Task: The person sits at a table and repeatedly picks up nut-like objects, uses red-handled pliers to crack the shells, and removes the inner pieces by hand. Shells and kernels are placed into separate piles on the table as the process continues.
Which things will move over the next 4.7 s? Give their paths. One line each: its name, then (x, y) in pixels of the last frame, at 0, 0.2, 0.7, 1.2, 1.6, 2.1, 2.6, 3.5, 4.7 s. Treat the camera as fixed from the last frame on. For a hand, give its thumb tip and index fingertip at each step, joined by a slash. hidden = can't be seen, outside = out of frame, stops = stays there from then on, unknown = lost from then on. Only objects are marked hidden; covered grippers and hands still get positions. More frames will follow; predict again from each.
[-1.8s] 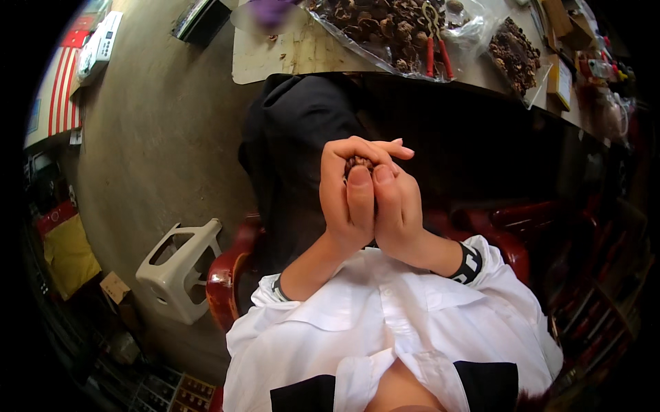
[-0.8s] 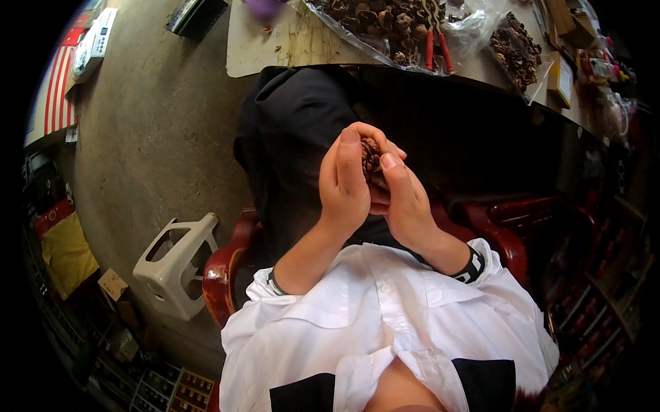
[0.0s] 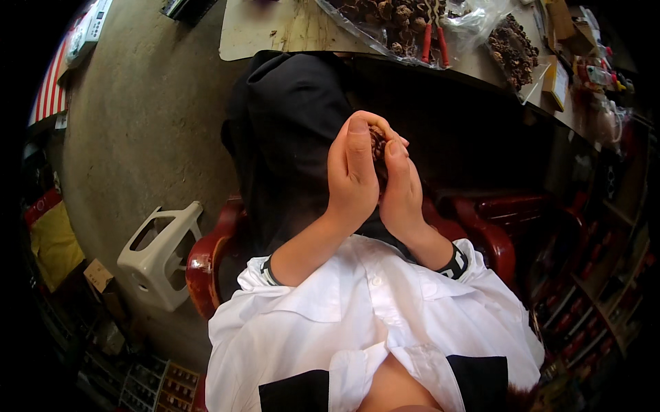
cracked walnut with dark kernel: (377, 144) (380, 146) (368, 137) (342, 80) (365, 97) (385, 136) (384, 144) (394, 152) (397, 161)
left hand: (352, 117)/(388, 140) (356, 117)/(390, 142) (343, 108)/(381, 135) (341, 77)/(354, 58) (378, 120)/(359, 77) (374, 153)/(380, 108) (372, 157)/(384, 115) (381, 169)/(387, 122) (374, 156)/(392, 139)
right hand: (397, 143)/(359, 135) (396, 149)/(361, 148) (379, 158)/(362, 161) (457, 7)/(436, 15) (384, 106)/(376, 56) (397, 143)/(390, 108) (395, 150)/(393, 119) (395, 180)/(397, 118) (380, 178)/(395, 137)

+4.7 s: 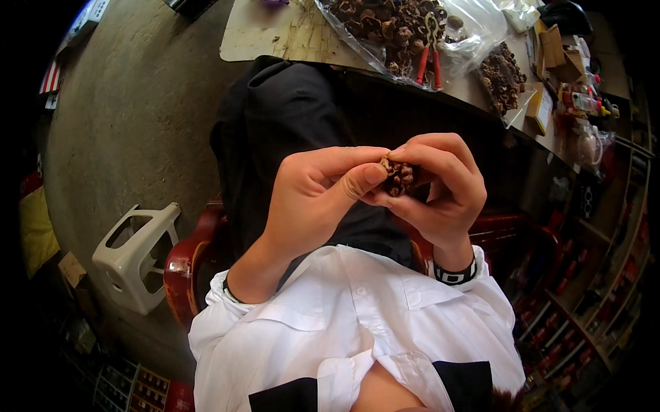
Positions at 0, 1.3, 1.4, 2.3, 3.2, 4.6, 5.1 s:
cracked walnut with dark kernel: (397, 176) (404, 211) (397, 212) (394, 155) (370, 192) (376, 174) (398, 160)
left hand: (379, 170)/(392, 156) (389, 204)/(399, 190) (380, 193)/(392, 190) (367, 169)/(388, 138) (353, 210)/(358, 196) (356, 187)/(356, 157) (349, 174)/(354, 147)
right hand: (378, 192)/(397, 154) (387, 223)/(411, 198) (384, 226)/(404, 200) (387, 174)/(395, 123) (364, 208)/(352, 170) (378, 191)/(373, 153) (414, 160)/(389, 136)

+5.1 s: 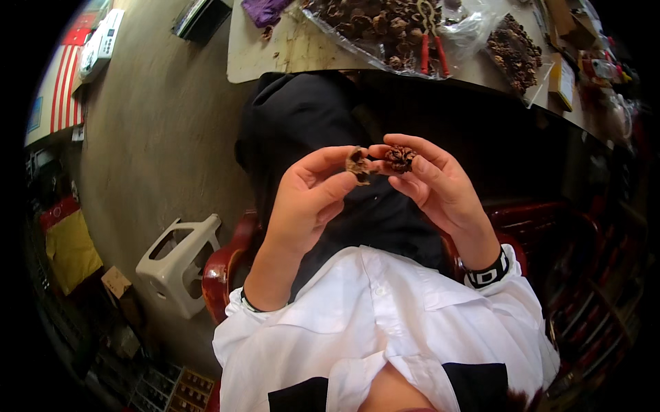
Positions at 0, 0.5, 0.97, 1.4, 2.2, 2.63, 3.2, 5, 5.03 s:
cracked walnut with dark kernel: (400, 159) (419, 135) (415, 148) (419, 165) (426, 157) (443, 152) (446, 158) (403, 195) (401, 198)
left hand: (349, 179)/(355, 150) outside (403, 162)/(413, 134) (389, 170)/(399, 160) (346, 63)/(341, 48) (423, 168)/(428, 132) (421, 147)/(434, 145) (398, 213)/(393, 159) (397, 218)/(392, 161)
right hand: (415, 156)/(389, 134) (438, 129)/(410, 115) (431, 156)/(407, 124) (434, 172)/(409, 143) (446, 170)/(421, 129) (434, 174)/(470, 116) (431, 175)/(452, 135) (410, 210)/(428, 183) (410, 211)/(426, 184)

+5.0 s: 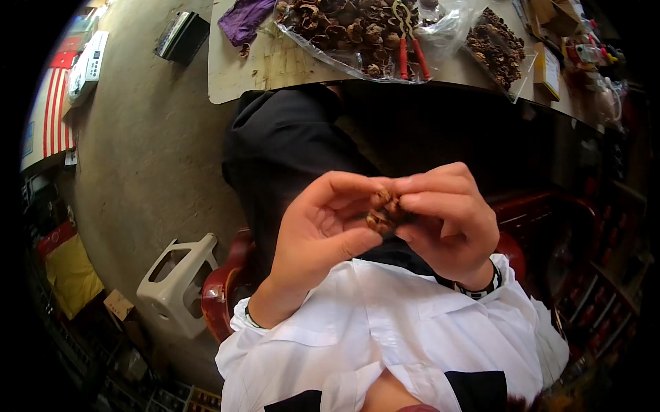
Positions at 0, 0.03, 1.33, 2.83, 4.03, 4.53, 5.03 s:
cracked walnut with dark kernel: (385, 211) (383, 214) (378, 201) (385, 223) (369, 200) (373, 194) (386, 200)
left hand: (380, 231)/(373, 175) (380, 235)/(372, 177) (372, 220)/(367, 182) (388, 260)/(376, 188) (384, 228)/(362, 154) (383, 218)/(373, 165) (363, 219)/(402, 172)
right hand: (394, 225)/(408, 198) (394, 226)/(406, 200) (369, 262)/(419, 254) (400, 234)/(416, 228) (401, 310)/(417, 275) (391, 357)/(382, 311) (467, 260)/(489, 234)

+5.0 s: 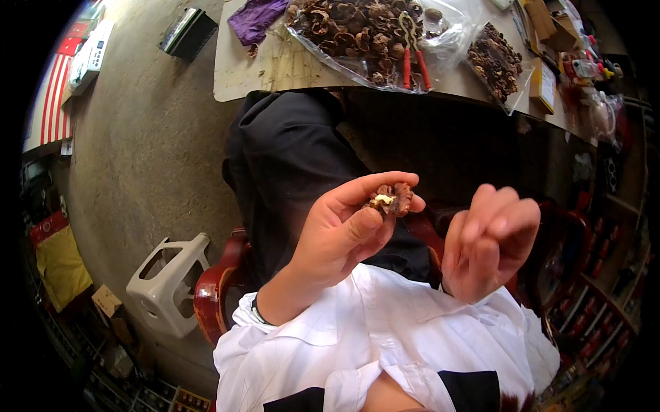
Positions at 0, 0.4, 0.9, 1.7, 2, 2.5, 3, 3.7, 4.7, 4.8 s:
cracked walnut with dark kernel: (391, 200) (395, 207) (403, 217) (399, 206) (401, 197) (460, 174) (431, 203) (492, 103) hidden hidden
left hand: (371, 215)/(405, 175) (375, 215)/(405, 183) (389, 222)/(405, 197) (387, 223)/(388, 217) (363, 202)/(395, 220) (289, 149)/(391, 143) (301, 167)/(392, 143) (355, 164)/(370, 139) (390, 78)/(390, 75) (391, 76)/(391, 73)
right hand: (468, 255)/(488, 230) (403, 223)/(415, 208) (405, 236)/(419, 218) (409, 226)/(411, 183) (424, 206)/(404, 174) (474, 178)/(448, 156) (393, 196)/(396, 180) (502, 91)/(487, 88) (447, 37)/(451, 35) (445, 31)/(447, 26)

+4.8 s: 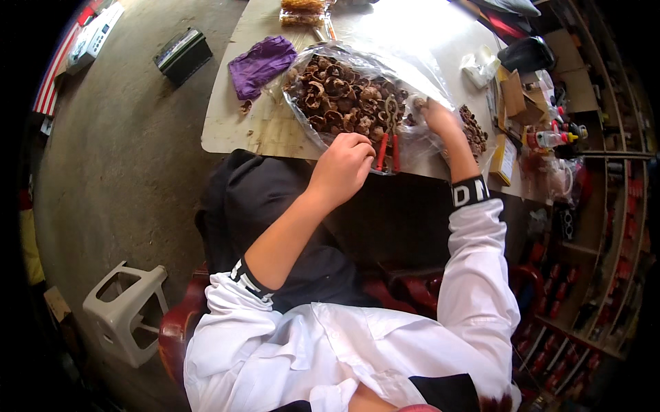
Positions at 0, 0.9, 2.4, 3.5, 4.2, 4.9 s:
red-handled nutcracker pliers: (391, 131) (392, 129) (368, 162) (363, 172) (369, 183) (361, 178)
whole brown walnut: hidden (348, 125) (357, 138) (359, 143) (371, 149) (363, 142)
left hand: (370, 159)/(370, 156) (349, 133)/(350, 119) (348, 131)/(367, 131) (351, 132)/(368, 139) (360, 135)/(378, 142) (362, 132)/(376, 140)
right hand: (423, 110)/(425, 105) (388, 148)/(394, 150) (365, 212)/(359, 193) (342, 226)/(340, 210) (378, 237)/(339, 211) (373, 235)/(335, 187)

